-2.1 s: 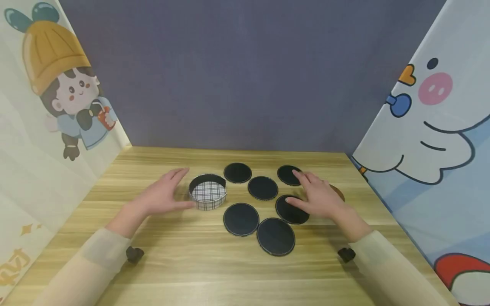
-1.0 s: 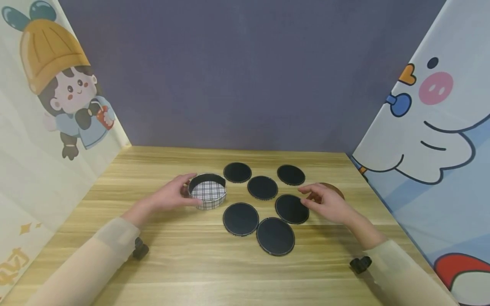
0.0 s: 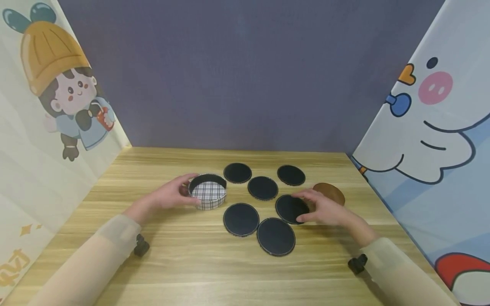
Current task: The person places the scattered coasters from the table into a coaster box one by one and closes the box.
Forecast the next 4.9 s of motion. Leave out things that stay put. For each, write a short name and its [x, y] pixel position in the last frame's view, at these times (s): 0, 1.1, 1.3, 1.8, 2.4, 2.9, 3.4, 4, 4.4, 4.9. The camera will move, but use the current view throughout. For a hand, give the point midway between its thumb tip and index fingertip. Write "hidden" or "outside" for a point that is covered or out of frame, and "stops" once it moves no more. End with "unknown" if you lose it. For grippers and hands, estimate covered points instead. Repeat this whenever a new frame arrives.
round black coaster: [292, 209] [293, 209] [293, 209] [293, 209] [294, 199] [288, 194] [275, 190] [257, 189] [246, 185] [229, 179]
right hand: [297, 209] [294, 216] [294, 215] [294, 214] [293, 204] [287, 197] [274, 195] [255, 192] [244, 187] [227, 181]

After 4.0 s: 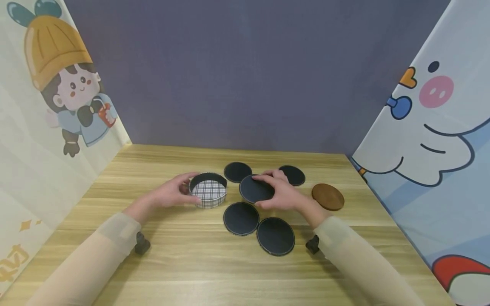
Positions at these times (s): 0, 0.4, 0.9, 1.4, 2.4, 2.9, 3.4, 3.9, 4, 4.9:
round black coaster: [257, 189] [247, 185] [230, 178] [217, 179] [206, 186] [206, 186] [206, 187] [208, 191] stops
right hand: [256, 191] [245, 186] [228, 180] [215, 181] [206, 188] [205, 188] [205, 189] [208, 190] [209, 189] [254, 207]

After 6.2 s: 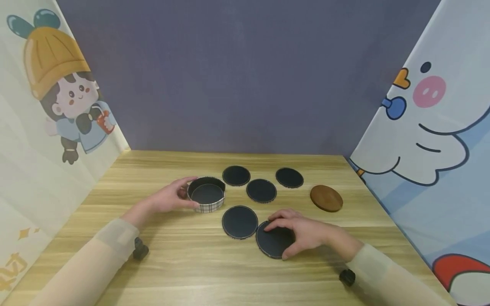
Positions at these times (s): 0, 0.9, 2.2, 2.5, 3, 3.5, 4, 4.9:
round black coaster: [275, 239] [286, 229] [286, 227] [286, 227] [285, 224] [278, 206] [262, 196] [237, 186]
right hand: [276, 245] [284, 234] [288, 232] [287, 230] [286, 225] [279, 208] [264, 198] [238, 186]

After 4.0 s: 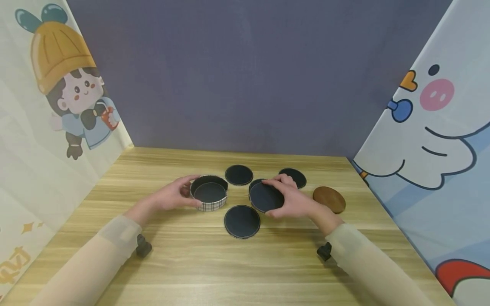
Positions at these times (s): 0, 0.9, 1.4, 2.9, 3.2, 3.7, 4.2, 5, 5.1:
round black coaster: [266, 196] [241, 185] [229, 185] [208, 188] [207, 189] [207, 189] [208, 191] stops
right hand: [267, 198] [241, 185] [229, 185] [208, 188] [208, 189] [207, 189] [209, 189] [254, 197] [261, 199]

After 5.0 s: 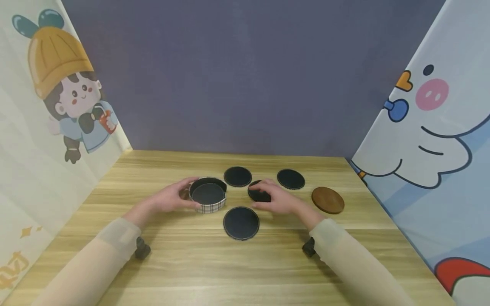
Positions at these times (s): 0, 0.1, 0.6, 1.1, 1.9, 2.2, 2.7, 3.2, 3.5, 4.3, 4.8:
round black coaster: [261, 191] [261, 191] [261, 191] [261, 191] [262, 192] [263, 194] [270, 202] [273, 206] stops
right hand: [253, 198] [260, 200] [279, 201] [277, 200] [260, 197] [262, 199] [269, 207] [274, 212] [275, 214] [272, 208] [269, 208]

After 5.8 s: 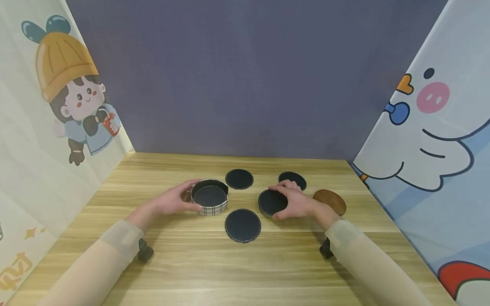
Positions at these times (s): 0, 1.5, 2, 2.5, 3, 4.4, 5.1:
round black coaster: [273, 202] [242, 194] [229, 192] [223, 190] [213, 190] [206, 193] [209, 195]
right hand: [273, 203] [240, 193] [228, 191] [222, 189] [213, 189] [206, 192] [213, 188]

